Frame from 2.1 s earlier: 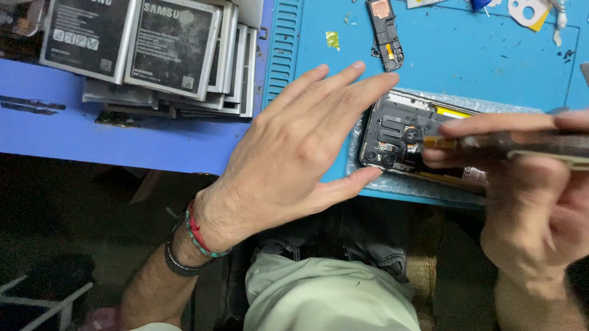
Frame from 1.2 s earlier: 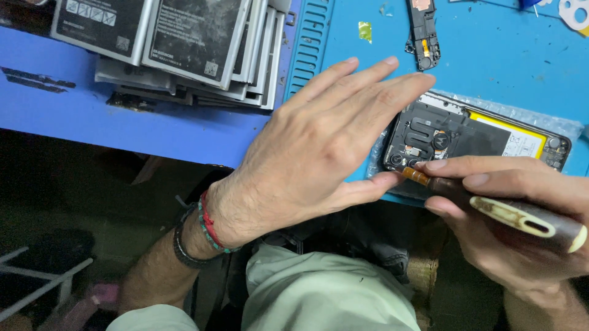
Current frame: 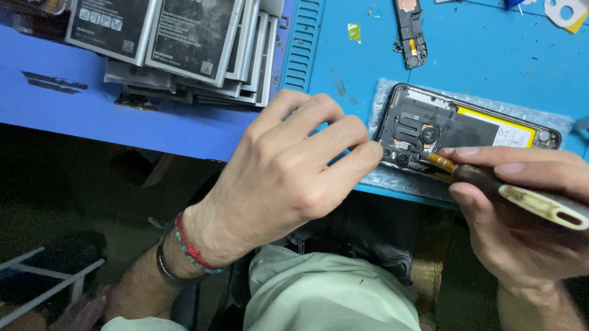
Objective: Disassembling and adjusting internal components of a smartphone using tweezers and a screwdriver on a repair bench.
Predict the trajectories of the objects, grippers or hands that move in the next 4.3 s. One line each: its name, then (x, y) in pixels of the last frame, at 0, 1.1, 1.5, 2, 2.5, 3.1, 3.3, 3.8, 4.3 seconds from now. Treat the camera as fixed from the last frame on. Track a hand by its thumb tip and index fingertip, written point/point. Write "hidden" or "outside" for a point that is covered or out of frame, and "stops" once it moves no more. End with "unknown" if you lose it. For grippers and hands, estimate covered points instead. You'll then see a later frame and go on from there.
brown and cream handled pick tool: (515, 192) (483, 213) (477, 214) (475, 212) (479, 215) (486, 213) (469, 221) (463, 220) (460, 219)
left hand: (361, 124)/(350, 158) (393, 135)/(372, 171) (393, 142)/(379, 154) (390, 132)/(373, 165) (398, 135)/(372, 163) (377, 124)/(357, 164) (396, 140)/(366, 172) (391, 144)/(367, 172) (379, 39)/(384, 69)
right hand: (457, 184)/(507, 173) (428, 225)/(486, 189) (421, 219)/(483, 191) (419, 218)/(481, 190) (422, 216)/(482, 192) (433, 214)/(479, 191) (415, 225)/(482, 200) (408, 224)/(477, 201) (409, 223)/(476, 201)

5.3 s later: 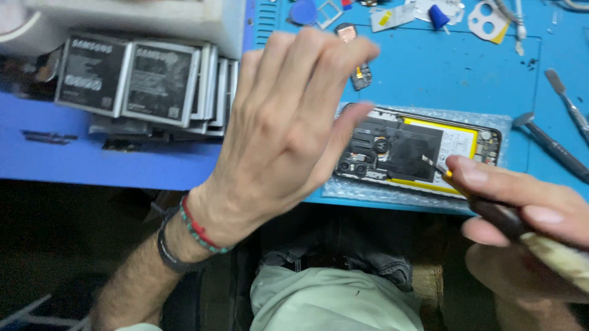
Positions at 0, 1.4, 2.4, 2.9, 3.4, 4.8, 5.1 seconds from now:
dark gray precision screwdriver: (558, 151) (515, 172) (445, 186) (431, 188) (442, 181) (443, 177) (439, 173)
left hand: (366, 99)/(368, 59) (377, 196)/(367, 80) (375, 192)/(373, 80) (376, 180)/(376, 103) (377, 183)/(378, 102) (376, 181)/(374, 100) (375, 182)/(373, 100)
right hand: (487, 239)/(531, 200) (571, 199)/(553, 110) (438, 198)/(505, 203) (392, 192)/(460, 195) (444, 189)/(480, 162) (451, 214)/(484, 184) (503, 201)/(490, 169)

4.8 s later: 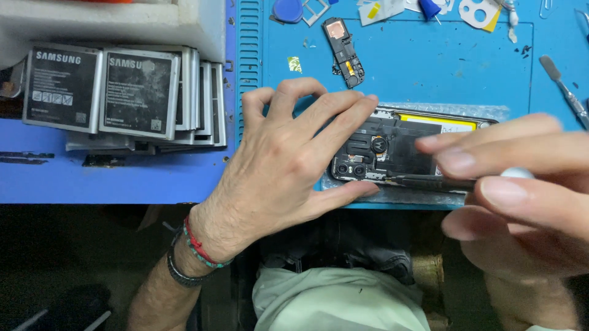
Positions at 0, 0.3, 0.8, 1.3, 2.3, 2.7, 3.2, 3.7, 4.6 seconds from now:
dark gray precision screwdriver: (451, 184) (449, 181) (456, 179) (464, 187) (455, 176) (457, 179) (451, 197) (551, 155) (467, 171)
left hand: (375, 185)/(369, 102) (374, 185)/(368, 101) (377, 191)/(367, 102) (376, 190)/(368, 102) (377, 192)/(367, 104) (375, 191)/(367, 104) (376, 191)/(368, 104) (371, 161)/(371, 166) (434, 180)/(405, 195)
right hand: (458, 219)/(494, 189) (515, 205)/(499, 172) (520, 206)/(514, 179) (520, 196)/(520, 171) (510, 195)/(517, 158) (508, 197)/(534, 169) (469, 207)/(503, 195) (508, 144)/(533, 115) (480, 153)/(459, 140)

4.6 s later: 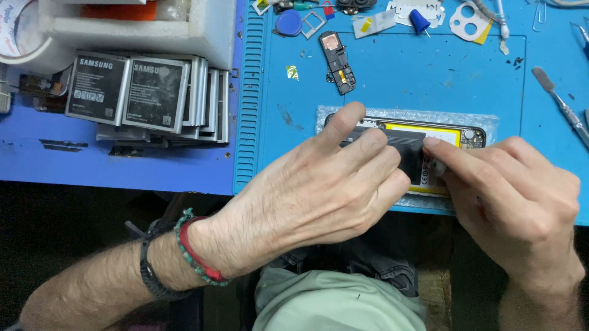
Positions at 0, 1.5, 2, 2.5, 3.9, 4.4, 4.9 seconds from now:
dark gray precision screwdriver: (442, 171) hidden hidden (492, 164) (431, 121) (447, 128) (420, 129)
left hand: (396, 174)/(374, 188) (351, 189)/(330, 102) (351, 186)/(329, 102) (350, 193)/(322, 109) (350, 196)/(322, 112) (348, 193)/(324, 110) (346, 192)/(330, 107)
right hand: (454, 155)/(434, 142) (583, 197)/(519, 191) unknown

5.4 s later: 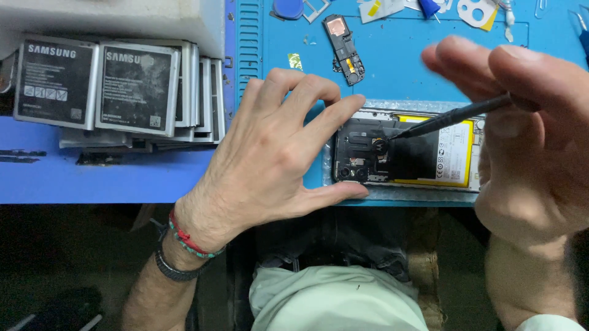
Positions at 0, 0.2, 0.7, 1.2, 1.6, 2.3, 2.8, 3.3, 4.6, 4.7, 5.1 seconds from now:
dark gray precision screwdriver: (460, 115) (450, 129) (458, 114) (461, 116) (457, 116) (475, 121) (459, 147) hidden (464, 144) stops
left hand: (369, 194)/(355, 101) (368, 194)/(354, 102) (367, 192)/(353, 102) (368, 194)/(354, 103) (369, 193)/(353, 104) (368, 192)/(355, 102) (375, 130)/(360, 124) (415, 93)/(392, 133) outside/(351, 13) outside/(325, 12) (342, 21)/(333, 38)
right hand: (510, 111)/(510, 59) (503, 114)/(513, 55) (492, 115)/(506, 64) (523, 113)/(533, 58) (514, 134)/(513, 74) (507, 113)/(556, 77) (479, 143)/(450, 124) (473, 148)/(459, 119) (477, 152)/(460, 119) stops

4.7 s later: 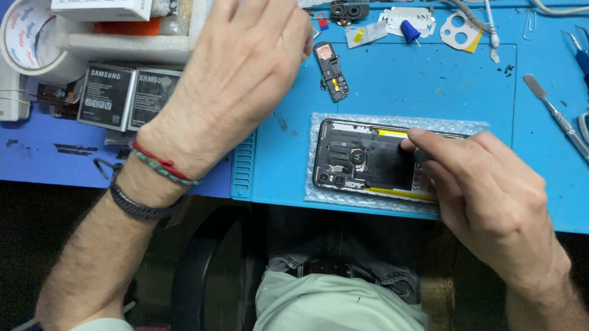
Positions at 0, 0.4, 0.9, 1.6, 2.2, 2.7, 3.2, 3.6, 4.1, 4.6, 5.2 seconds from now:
dark gray precision screwdriver: (423, 155) (421, 156) (420, 156) (420, 157) (423, 158) (446, 217) (410, 217) (412, 222) (411, 226) (412, 226) (439, 222)
round black fingerprint sensor: (358, 156) (358, 156) (358, 156) (358, 156) (358, 156) (358, 156) (350, 164) (351, 157) (342, 160) (333, 162) (350, 151)
left hand: (306, 26)/(295, 41) (315, 47)/(309, 61) (311, 50)/(306, 65) (276, 73)/(289, 74) (274, 100)/(298, 86) (344, 193)/(324, 129) (345, 190)/(317, 141) (339, 176)/(323, 156) (315, 162)/(322, 169) (310, 161)/(311, 181) (328, 174)/(315, 149)
right hand: (436, 163)/(420, 133) (437, 162)/(418, 134) (433, 162)/(417, 133) (432, 160)/(418, 132) (436, 157)/(418, 137) (403, 176)/(400, 158) (375, 179)/(365, 158) (384, 179)/(376, 162) (382, 180)/(374, 162) (383, 178)/(373, 164) (403, 182)/(412, 163)

